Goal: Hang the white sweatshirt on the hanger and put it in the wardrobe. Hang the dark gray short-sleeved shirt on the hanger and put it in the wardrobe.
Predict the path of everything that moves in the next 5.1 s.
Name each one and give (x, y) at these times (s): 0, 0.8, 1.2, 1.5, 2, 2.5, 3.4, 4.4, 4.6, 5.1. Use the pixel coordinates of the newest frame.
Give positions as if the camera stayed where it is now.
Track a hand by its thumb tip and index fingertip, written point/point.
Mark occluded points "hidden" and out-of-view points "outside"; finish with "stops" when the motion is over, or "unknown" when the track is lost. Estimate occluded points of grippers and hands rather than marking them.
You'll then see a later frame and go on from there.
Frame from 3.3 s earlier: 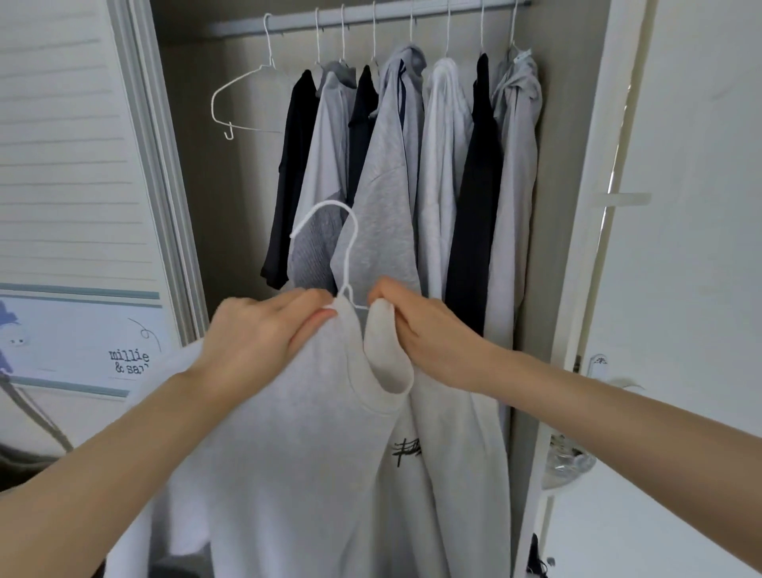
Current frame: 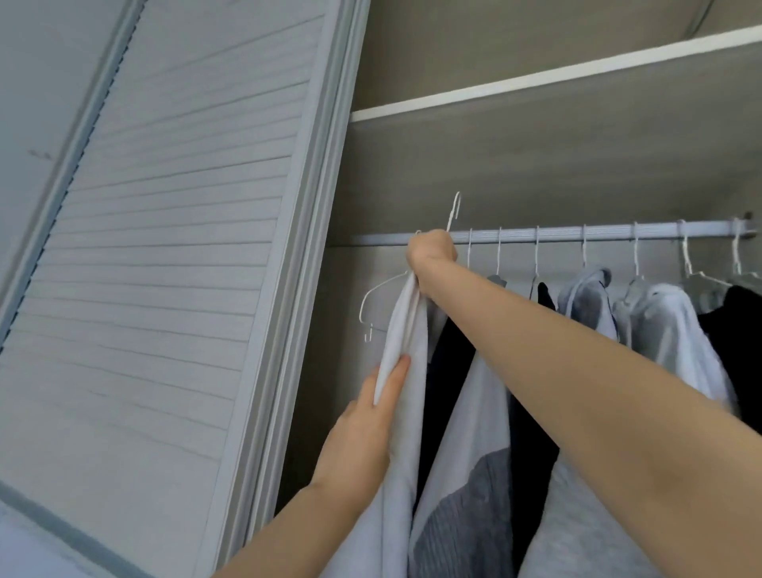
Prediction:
white sweatshirt: (393, 441) (407, 445) (388, 495) outside stops
left hand: (383, 423)/(402, 350) (380, 448)/(406, 389) (356, 521)/(381, 460) outside unknown

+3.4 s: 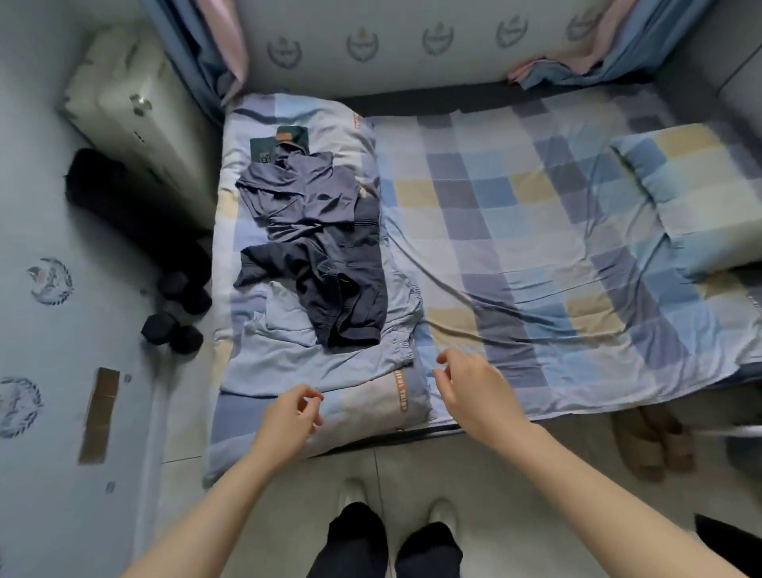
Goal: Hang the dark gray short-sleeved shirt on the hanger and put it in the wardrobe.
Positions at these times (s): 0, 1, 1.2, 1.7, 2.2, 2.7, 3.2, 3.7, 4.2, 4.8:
dark gray short-sleeved shirt: (304, 191) (304, 191) (304, 191) (306, 199) (333, 241) (362, 306) (397, 330) outside hidden hidden
left hand: (316, 399)/(323, 405) (319, 238)/(316, 236) (321, 232)/(316, 227) (314, 236)/(315, 234) (317, 283)/(324, 285) (373, 291)/(371, 310) (437, 302)/(444, 327) outside unknown
right hand: (437, 364)/(441, 360) (362, 228)/(361, 222) (358, 228)/(348, 220) (344, 239)/(346, 236) (374, 262)/(366, 260) (370, 293)/(355, 295) (389, 376)/(385, 367) outside unknown

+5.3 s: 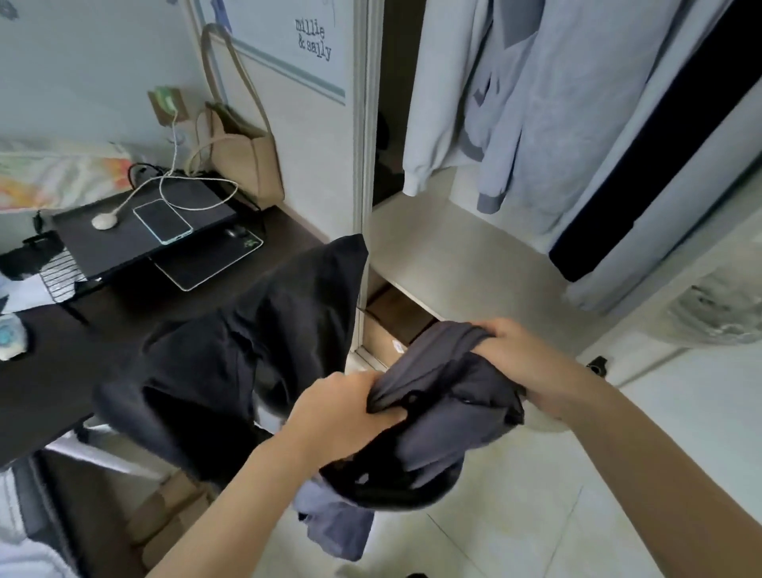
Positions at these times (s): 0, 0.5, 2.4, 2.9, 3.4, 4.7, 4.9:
dark gray short-sleeved shirt: (423, 423) (441, 278) outside outside outside (397, 95) (393, 86)
left hand: (405, 406)/(381, 392) (439, 224)/(426, 232) outside outside outside outside outside
right hand: (457, 348)/(440, 351) (504, 226)/(511, 221) unknown

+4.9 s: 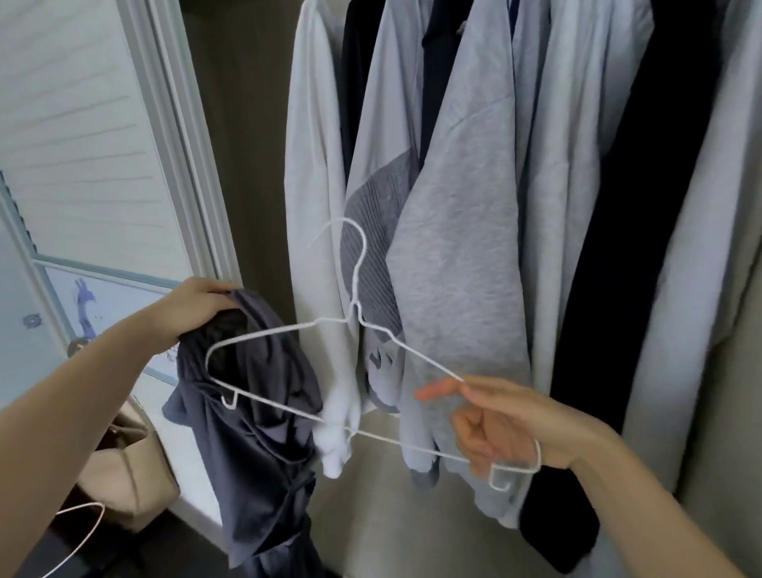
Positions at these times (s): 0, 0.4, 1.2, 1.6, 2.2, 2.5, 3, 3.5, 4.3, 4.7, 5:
dark gray short-sleeved shirt: (256, 429) (234, 438) (243, 435) (255, 421) (223, 438) (226, 463) (260, 469) (261, 464) (222, 458) (207, 453) (205, 457)
white wire hanger: (357, 358) (292, 356) (280, 333) (284, 293) (222, 320) (208, 367) (282, 365) (267, 338) (219, 322) (205, 320) (199, 324)
left hand: (237, 308)/(256, 309) (236, 316)/(262, 320) (286, 319)/(270, 320) (275, 298)/(264, 310) (197, 329)/(184, 343) (197, 366)/(193, 380) (232, 378)/(245, 366) (181, 369)/(171, 386) (148, 359)/(135, 377) (136, 356)/(126, 373) (188, 337)/(188, 342)
right hand: (453, 390)/(414, 396) (391, 383)/(364, 386) (381, 367)/(370, 377) (321, 436)/(326, 394) (333, 481)/(347, 473) (386, 420)/(377, 406) (361, 404)/(340, 378) (388, 386)/(401, 369) (379, 360)/(400, 390) (361, 368)/(375, 385) (317, 355)/(333, 380)

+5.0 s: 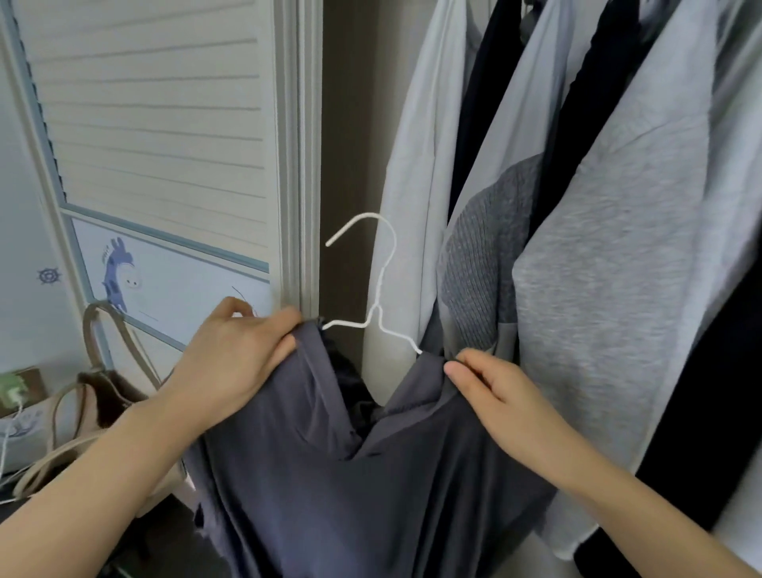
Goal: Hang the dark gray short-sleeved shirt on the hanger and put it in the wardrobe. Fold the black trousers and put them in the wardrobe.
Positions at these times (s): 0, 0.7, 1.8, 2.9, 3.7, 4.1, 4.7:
dark gray short-sleeved shirt: (363, 483) (454, 352) (360, 129) (383, 128) (380, 123) (380, 123) hidden
white wire hanger: (375, 324) (382, 114) outside outside outside hidden hidden
left hand: (294, 326)/(284, 330) (307, 211)/(312, 226) (376, 167)/(327, 31) (360, 143)/(367, 140) (351, 259)/(357, 225) (273, 420)/(279, 390) unknown
right hand: (445, 365)/(462, 396) (608, 165)/(548, 192) outside outside (392, 170)/(393, 122) (338, 365)/(330, 316) unknown

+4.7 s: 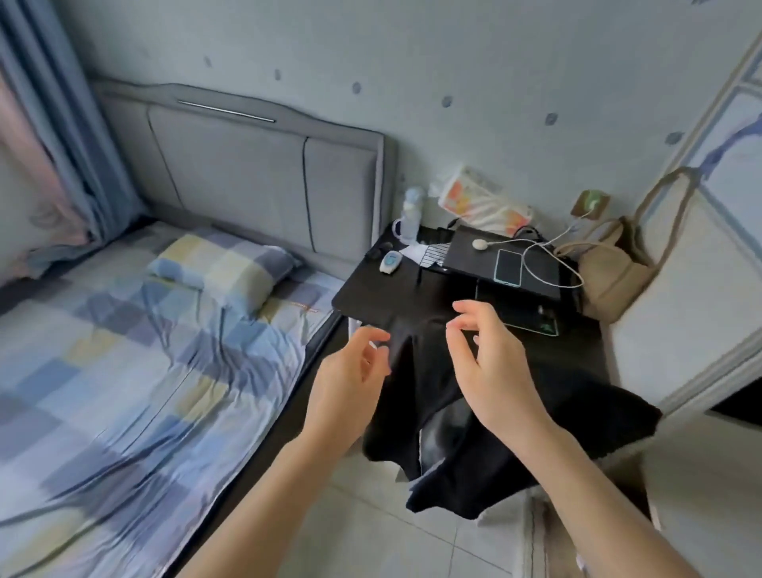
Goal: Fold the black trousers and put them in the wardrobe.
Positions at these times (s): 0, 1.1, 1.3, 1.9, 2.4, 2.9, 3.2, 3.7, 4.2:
black trousers: (500, 417) (475, 384) (490, 382) (493, 345) (448, 312) (226, 401) (24, 493) outside outside
left hand: (381, 349)/(391, 342) (386, 323)/(380, 321) (400, 308)/(390, 318) (421, 281)/(422, 281) (364, 253)/(367, 250) (103, 363)/(125, 354) outside outside outside
right hand: (451, 329)/(445, 313) (486, 329)/(496, 338) (492, 348)/(520, 351) (548, 299)/(555, 307) (484, 250)/(491, 273) (280, 279)/(288, 305) (63, 329)/(58, 344) outside outside

